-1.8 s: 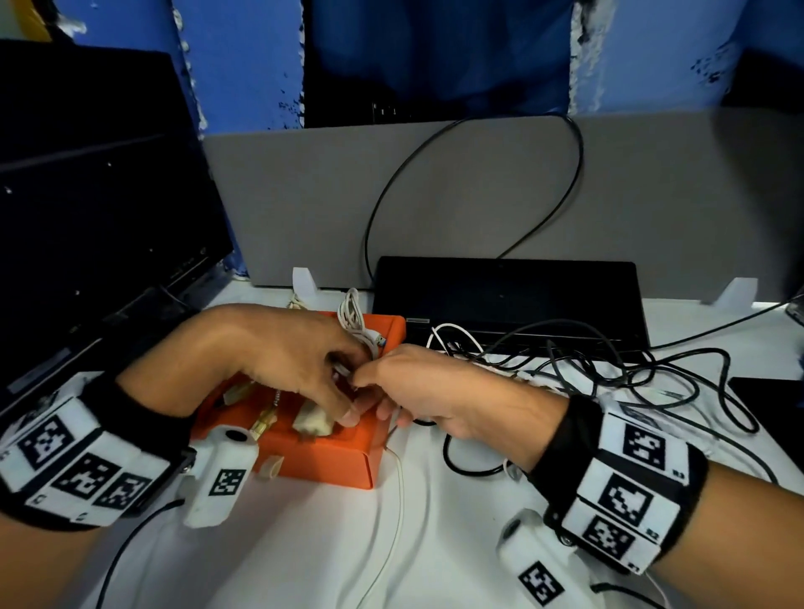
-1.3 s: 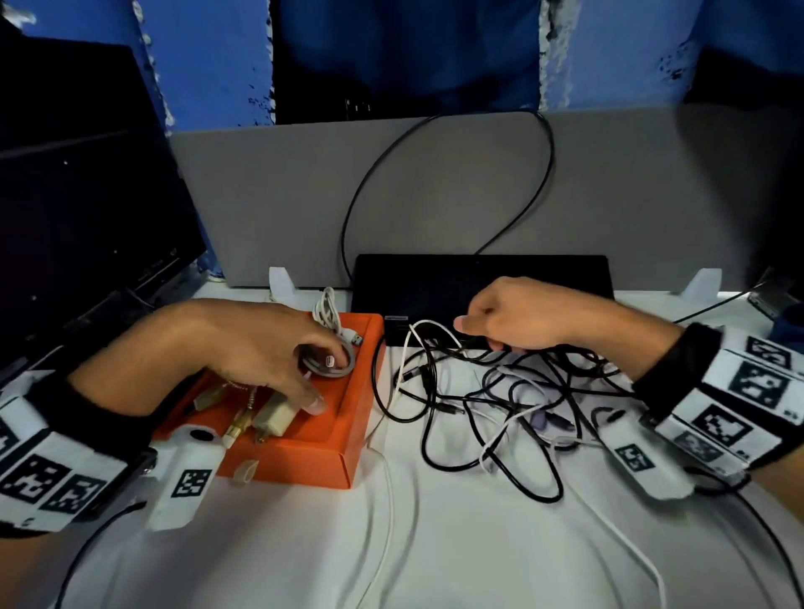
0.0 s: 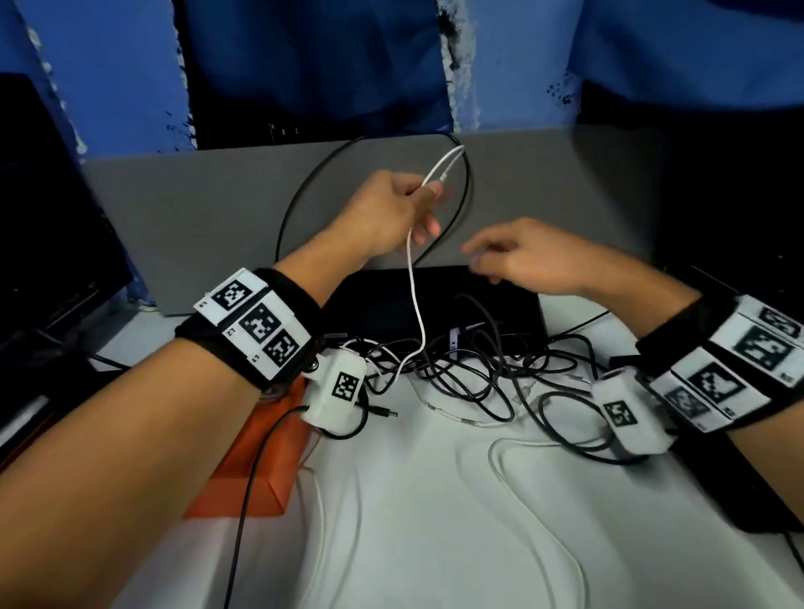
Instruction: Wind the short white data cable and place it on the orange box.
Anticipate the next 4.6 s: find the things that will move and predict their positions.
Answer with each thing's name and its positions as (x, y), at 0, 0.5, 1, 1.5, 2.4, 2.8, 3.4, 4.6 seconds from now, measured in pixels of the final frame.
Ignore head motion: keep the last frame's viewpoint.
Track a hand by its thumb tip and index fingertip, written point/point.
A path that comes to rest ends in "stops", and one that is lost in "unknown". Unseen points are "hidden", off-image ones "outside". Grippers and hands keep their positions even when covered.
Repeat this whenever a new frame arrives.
short white USB cable: (415, 251) (442, 206) (489, 187) (484, 192) (465, 220) (479, 278) (459, 220) (452, 238)
left hand: (433, 183)/(443, 204) (434, 147)/(425, 155) (467, 241)/(424, 213) (477, 209)/(481, 229) (454, 239)/(462, 245) (409, 220)/(433, 214) (410, 217)/(428, 215) (434, 231)/(458, 239)
right hand: (469, 265)/(457, 256) (441, 233)/(444, 250) (525, 97)/(504, 130) (509, 53)/(508, 92) (481, 177)/(469, 151) (484, 196)/(460, 197) (465, 223)/(446, 220) (460, 202)/(455, 233)

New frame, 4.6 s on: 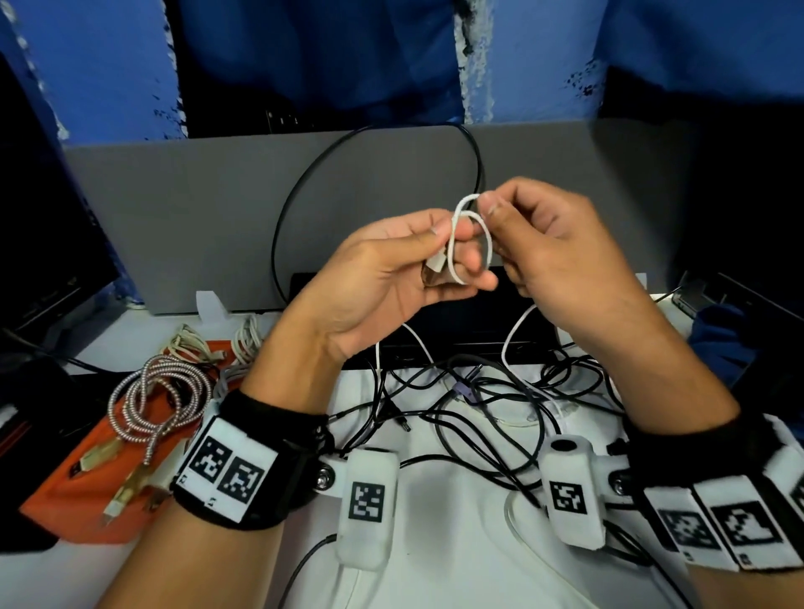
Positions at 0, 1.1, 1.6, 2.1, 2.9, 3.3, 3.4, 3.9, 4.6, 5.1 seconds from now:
short white USB cable: (470, 239) (440, 253) (439, 263) (433, 221) (434, 258) (447, 274) (445, 261) (422, 251) (445, 250) (447, 256)
left hand: (448, 231)/(476, 240) (430, 228)/(449, 259) (431, 226)/(446, 270) (416, 208)/(451, 199) (428, 242)/(446, 264) (437, 240)/(441, 277) (436, 226)/(445, 258) (419, 231)/(442, 234) (431, 234)/(449, 248) (431, 217)/(433, 254)
right hand: (479, 198)/(473, 233) (447, 237)/(446, 278) (456, 242)/(456, 268) (459, 242)/(435, 249) (439, 226)/(444, 255) (449, 224)/(442, 273) (458, 207)/(442, 255) (428, 288)/(432, 313) (456, 223)/(457, 261) (461, 219)/(457, 261)

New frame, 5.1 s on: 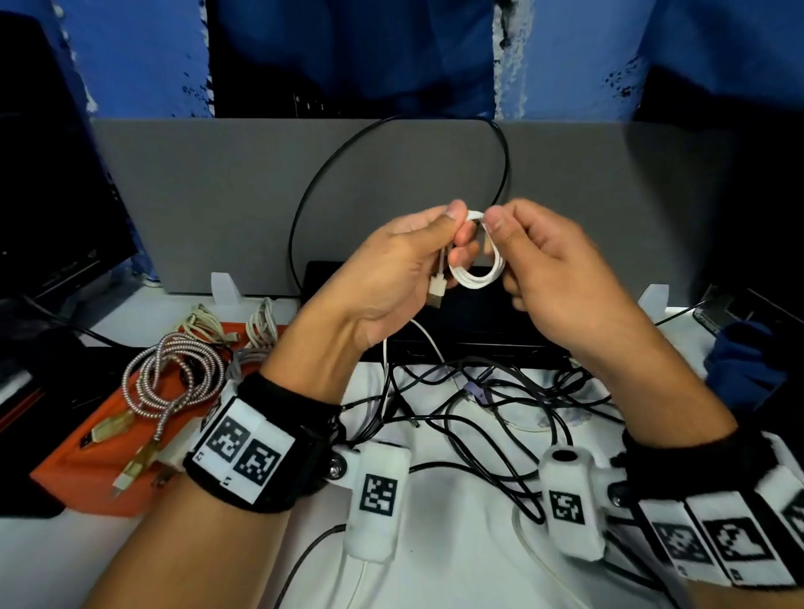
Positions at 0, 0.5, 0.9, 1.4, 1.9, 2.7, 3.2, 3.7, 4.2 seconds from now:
short white USB cable: (475, 251) (472, 247) (465, 242) (474, 254) (450, 254) (462, 250) (475, 243) (462, 234) (466, 220)
left hand: (460, 210)/(461, 248) (459, 225)/(468, 250) (451, 211)/(458, 238) (431, 243)/(432, 252) (457, 265)/(442, 241) (450, 227)/(463, 230) (455, 219)/(469, 228) (444, 207)/(449, 216) (446, 209)/(460, 204)
right hand: (492, 214)/(485, 257) (499, 207)/(483, 239) (487, 218)/(483, 265) (481, 234)/(498, 268) (466, 233)/(464, 272) (482, 239)/(465, 270) (497, 222)/(481, 220) (458, 239)/(458, 218) (491, 233)/(471, 225)

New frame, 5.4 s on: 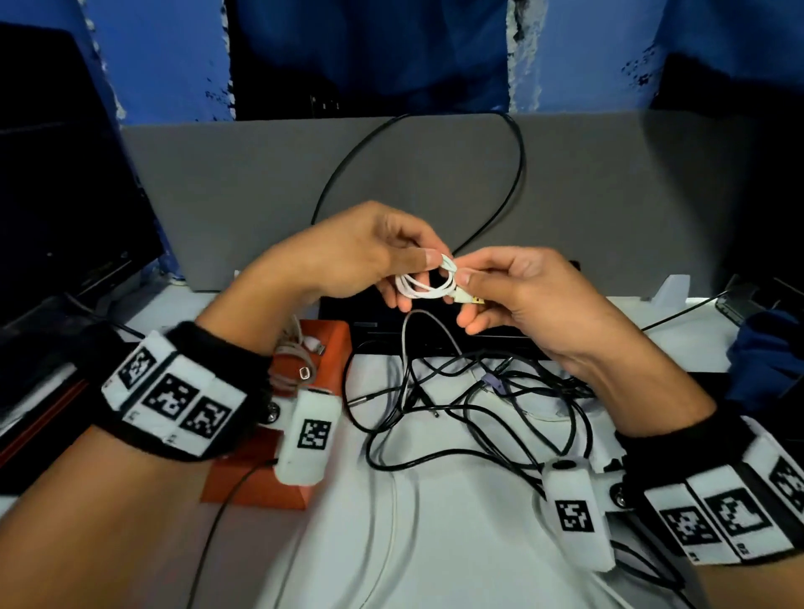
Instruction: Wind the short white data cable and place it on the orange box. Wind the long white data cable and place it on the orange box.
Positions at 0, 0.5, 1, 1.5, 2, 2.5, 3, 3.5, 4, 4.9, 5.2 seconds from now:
short white USB cable: (430, 279) (349, 303) (376, 357) (376, 368) stops
long white network cable: (402, 396) (402, 396) (402, 396) (402, 396) (489, 376) (477, 322) (527, 262) (520, 156) (527, 179) (569, 155) (508, 85)
tangle of black cables: (484, 417) (484, 442) (588, 456) (592, 468) (613, 458) stops
left hand: (436, 259)/(449, 267) (358, 281)/(362, 289) (380, 334)/(394, 348) (384, 362)/(395, 353) (480, 343)/(458, 352) (515, 241)/(505, 259) (520, 272)/(498, 302) (504, 163)/(520, 201) (463, 214)/(460, 255) (494, 222)/(491, 259) (472, 110)/(483, 158)
right hand: (460, 278)/(446, 279) (387, 440)/(366, 357) (483, 433)/(460, 397) (468, 391)/(458, 379) (494, 352)/(472, 326) (519, 264)/(538, 267) (690, 20)/(686, 74) (586, 31)/(551, 73) (669, 65)/(684, 67) outside (577, 138)/(537, 22)

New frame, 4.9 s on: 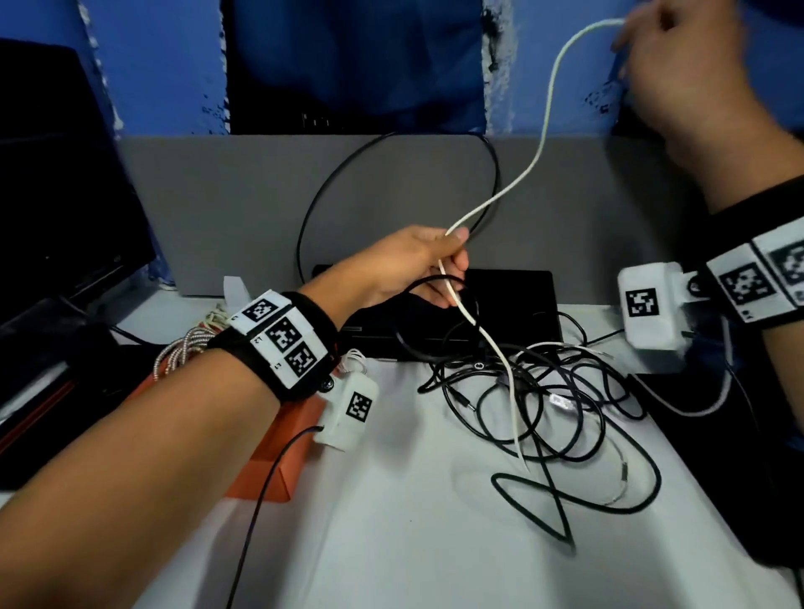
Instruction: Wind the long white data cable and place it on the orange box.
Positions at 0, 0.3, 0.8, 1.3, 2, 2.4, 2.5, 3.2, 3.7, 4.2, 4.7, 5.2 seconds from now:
long white network cable: (521, 178) (470, 118) (527, 170) (491, 202) (492, 169) (533, 109) (524, 126) (485, 301) (424, 273) (446, 245) (436, 247) (446, 259)
left hand: (466, 233)/(463, 267) (446, 134)/(456, 176) (507, 245)/(491, 260) (473, 174)/(473, 199) (488, 181)/(461, 182) (447, 221)/(452, 249) (454, 226)/(466, 250) (421, 189)/(441, 206) (394, 202)/(420, 202) (436, 243)/(458, 264) (423, 218)/(468, 230) (443, 228)/(457, 251)
right hand: (638, 18)/(615, 42) (536, 162)/(500, 62) (604, 2)/(580, 39) (502, 177)/(454, 77) (473, 182)/(490, 187) (559, 116)/(562, 138) (548, 142)/(550, 157) (458, 193)/(462, 147) (426, 285)/(425, 299) (451, 212)/(443, 244) (465, 215)/(449, 251) (469, 213)/(480, 263)

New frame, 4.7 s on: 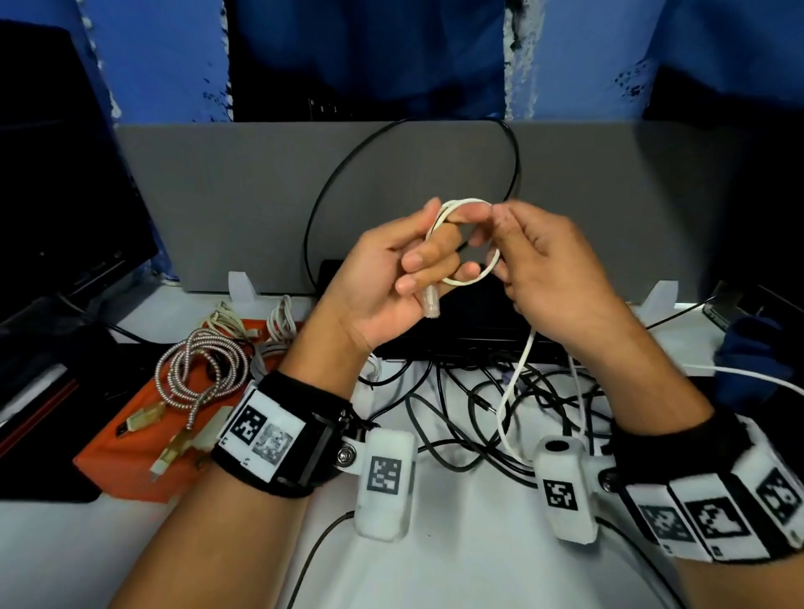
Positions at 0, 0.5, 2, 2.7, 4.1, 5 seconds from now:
long white network cable: (467, 245) (479, 258) (487, 235) (455, 204) (522, 247) (470, 212)
left hand: (444, 210)/(495, 224) (466, 221)/(484, 247) (483, 203)/(546, 239) (420, 157)/(463, 156) (532, 204)/(566, 270) (479, 203)/(482, 257)
right hand: (490, 207)/(472, 246) (496, 205)/(507, 260) (520, 172)/(508, 223) (485, 212)/(450, 204) (564, 135)/(560, 244) (471, 242)/(489, 257)

